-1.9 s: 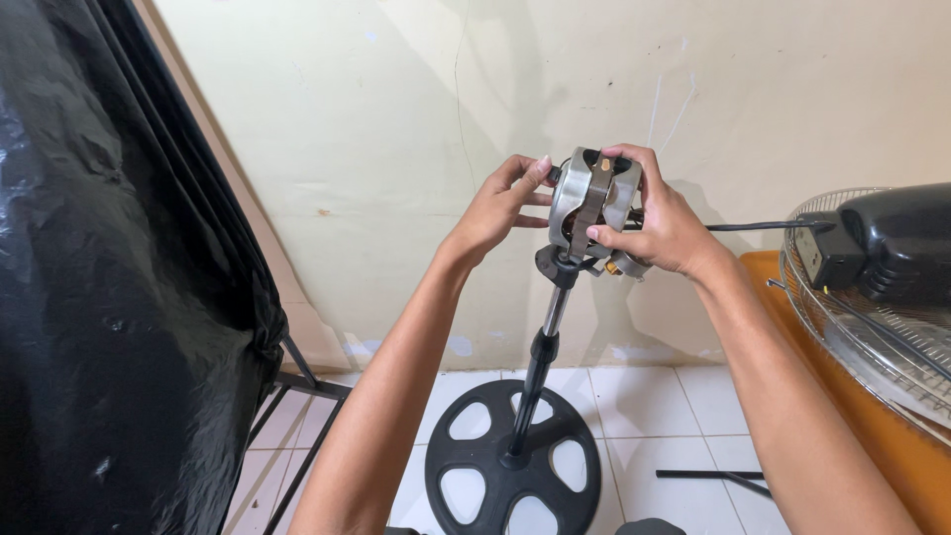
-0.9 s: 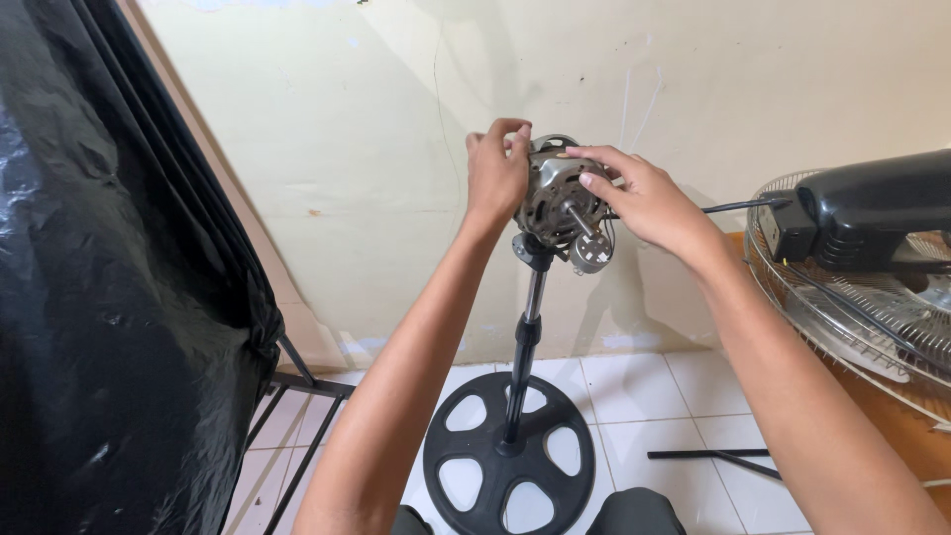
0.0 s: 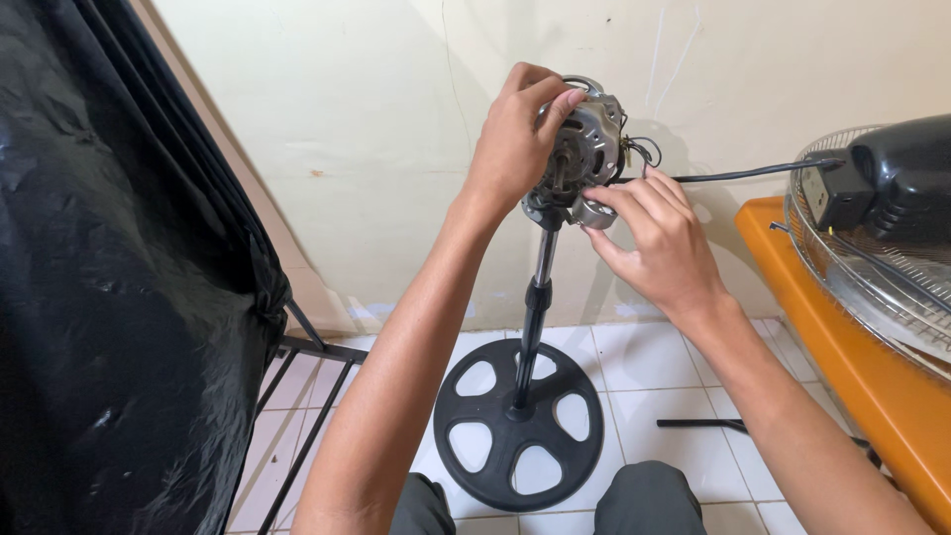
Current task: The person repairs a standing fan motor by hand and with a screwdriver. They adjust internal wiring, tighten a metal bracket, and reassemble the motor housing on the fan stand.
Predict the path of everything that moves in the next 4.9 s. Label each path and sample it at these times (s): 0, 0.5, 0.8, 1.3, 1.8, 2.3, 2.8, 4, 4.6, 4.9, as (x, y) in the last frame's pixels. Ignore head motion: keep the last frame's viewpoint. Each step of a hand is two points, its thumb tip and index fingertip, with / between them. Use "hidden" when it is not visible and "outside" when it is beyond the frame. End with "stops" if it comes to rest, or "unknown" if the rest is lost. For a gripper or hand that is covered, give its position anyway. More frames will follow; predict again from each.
small round oscillation motor: (594, 214) (594, 212) (592, 218) (581, 215) (595, 193) (594, 207) (600, 203) (597, 203) (585, 214) (588, 207)
left hand: (576, 92)/(570, 95) (573, 88)/(569, 92) (576, 90)/(570, 97) (573, 95)/(571, 99) (578, 230)/(562, 202) (587, 217)/(570, 198) (595, 219)/(569, 206) (577, 219)/(569, 205) (572, 226)/(556, 215) (584, 220)/(555, 213)
right hand: (593, 232)/(593, 196) (590, 236)/(587, 194) (588, 246)/(575, 200) (584, 240)/(582, 193) (593, 211)/(600, 167) (599, 230)/(587, 173) (599, 228)/(590, 169) (586, 237)/(593, 179) (576, 244)/(578, 195) (585, 222)/(582, 187)

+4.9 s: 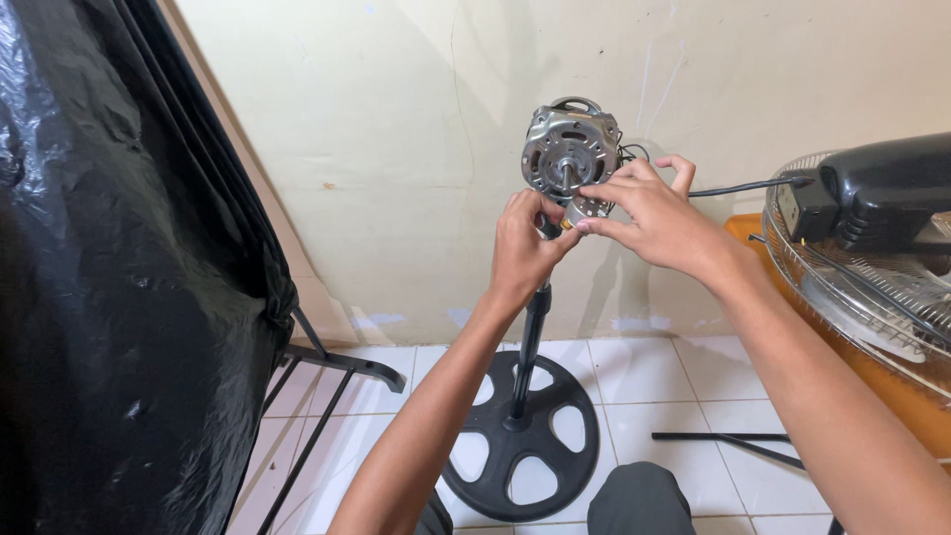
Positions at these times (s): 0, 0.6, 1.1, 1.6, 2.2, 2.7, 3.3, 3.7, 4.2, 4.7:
silver metal fan motor: (571, 155) (571, 155) (571, 155) (571, 155) (571, 155) (576, 154) (591, 164) (592, 159) (586, 166) (569, 170)
small round oscillation motor: (585, 213) (596, 200) (603, 224) (600, 228) (589, 231) (612, 219) stops
left hand: (583, 229)/(557, 221) (584, 229)/(569, 211) (578, 250)/(580, 219) (557, 247)/(586, 203) (537, 232)/(558, 201) (562, 137)/(570, 112) (598, 149)/(581, 124) (570, 126)/(586, 114) (576, 166)/(586, 117) (540, 148)/(558, 110)
right hand: (585, 230)/(583, 198) (586, 234)/(590, 174) (628, 202)/(652, 160) (634, 246)/(621, 218) (613, 223)/(607, 184) (605, 147)/(585, 108) (615, 140)/(600, 114) (618, 151)/(601, 116) (623, 158)/(619, 107) (593, 167)/(576, 117)

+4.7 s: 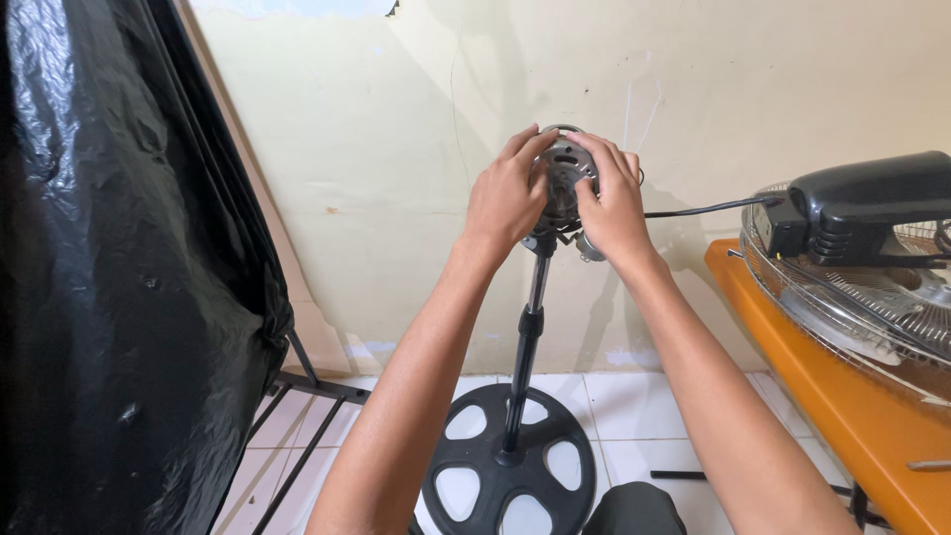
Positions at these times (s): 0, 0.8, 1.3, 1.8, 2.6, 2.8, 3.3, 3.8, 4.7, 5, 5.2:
left hand: (537, 165)/(554, 131) (563, 182)/(567, 119) (534, 145)/(539, 118) (528, 176)/(533, 137) (521, 174)/(528, 144) (523, 167)/(530, 137) (561, 187)/(538, 188) (551, 175)/(533, 185) (563, 204)/(523, 184) (571, 216)/(527, 183) (576, 212)/(530, 182)
right hand: (586, 183)/(571, 137) (582, 121)/(584, 129) (590, 128)/(573, 122) (592, 125)/(571, 122) (591, 120)/(571, 119) (591, 124)/(596, 126) (626, 130)/(599, 145) (622, 148)/(610, 134) (579, 207)/(616, 147) (577, 228)/(615, 147) (574, 220)/(620, 147)

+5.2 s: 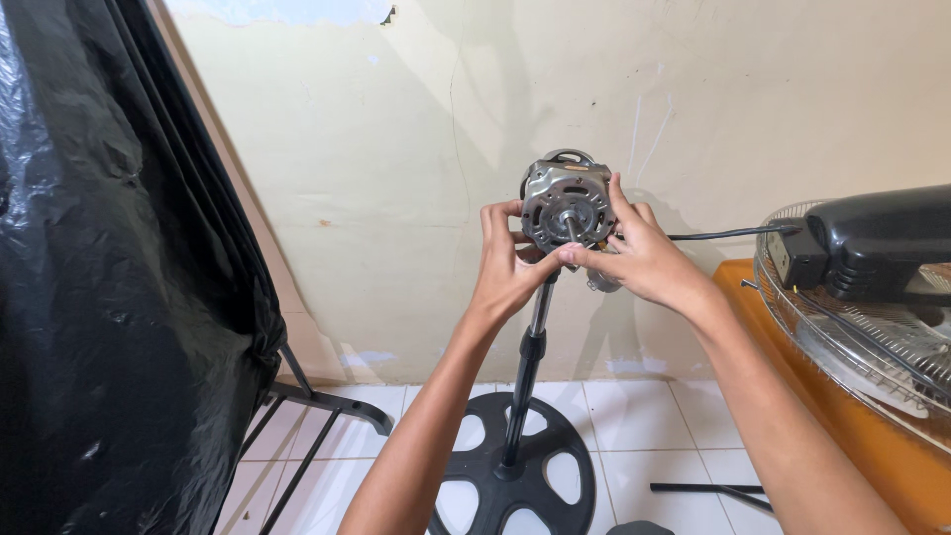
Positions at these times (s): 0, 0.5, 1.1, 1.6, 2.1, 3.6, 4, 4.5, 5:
left hand: (576, 246)/(527, 210) (577, 246)/(522, 210) (595, 200)/(572, 180) (605, 225)/(536, 168) (601, 225)/(533, 160) (545, 160)/(540, 170) (556, 126)/(553, 164) (554, 140)/(551, 161) (556, 139)/(553, 159)
right hand: (573, 251)/(621, 172) (574, 253)/(616, 172) (616, 188)/(605, 178) (607, 181)/(591, 161) (605, 191)/(594, 164) (601, 120)/(567, 146) (594, 132)/(572, 148) (600, 133)/(572, 147) (590, 136)/(569, 144)

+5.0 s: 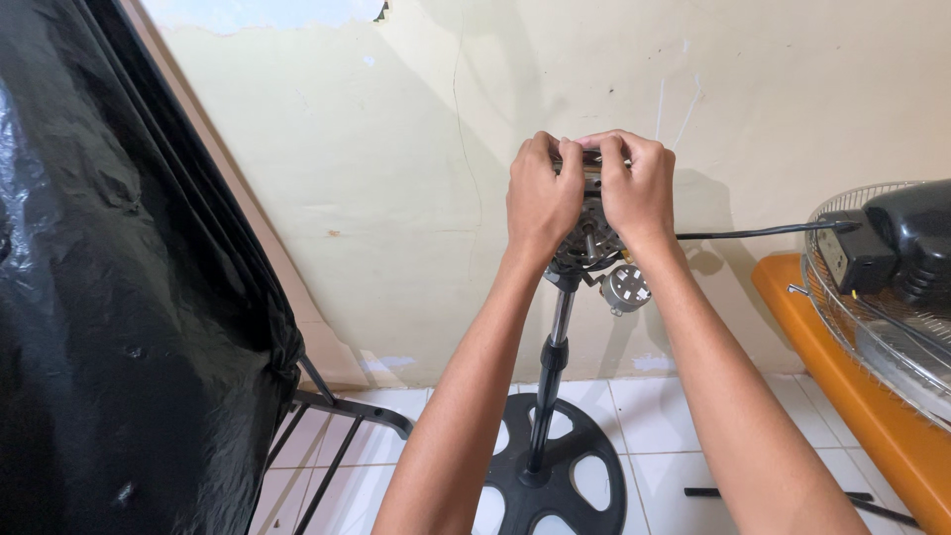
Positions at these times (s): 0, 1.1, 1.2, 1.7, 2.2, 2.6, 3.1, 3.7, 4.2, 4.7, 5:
left hand: (567, 139)/(564, 160) (554, 150)/(560, 167) (543, 155)/(561, 165) (560, 176)/(549, 177) (561, 185)/(562, 165) (563, 183)/(572, 172) (570, 229)/(562, 172) (567, 228)/(564, 174) (593, 223)/(547, 161) (591, 233)/(554, 168) (546, 208)/(551, 167)
right hand: (605, 134)/(582, 143) (610, 147)/(583, 149) (611, 148)/(584, 148) (617, 153)/(588, 151) (619, 154)/(589, 154) (627, 147)/(595, 148) (580, 155)/(576, 157) (583, 161)/(577, 163) (588, 131)/(580, 149) (605, 124)/(577, 145) (581, 155)/(599, 148)

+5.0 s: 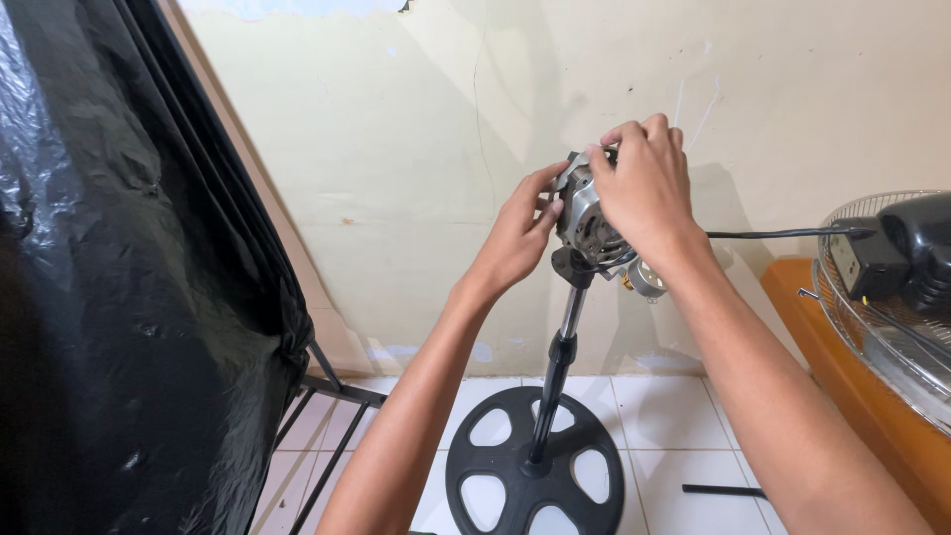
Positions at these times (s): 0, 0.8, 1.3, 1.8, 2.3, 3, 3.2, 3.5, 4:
left hand: (558, 207)/(564, 166) (548, 213)/(565, 167) (549, 211)/(561, 175) (550, 209)/(560, 174) (551, 190)/(566, 167) (558, 168)/(566, 166) (559, 169)/(569, 168) (558, 171)/(568, 171) (552, 156)/(559, 143)
right hand: (595, 155)/(613, 148) (564, 218)/(595, 147) (567, 217)/(609, 151) (565, 211)/(613, 152) (561, 239)/(609, 150) (558, 229)/(620, 138) (555, 236)/(625, 137) (550, 235)/(626, 133) (616, 211)/(622, 163)

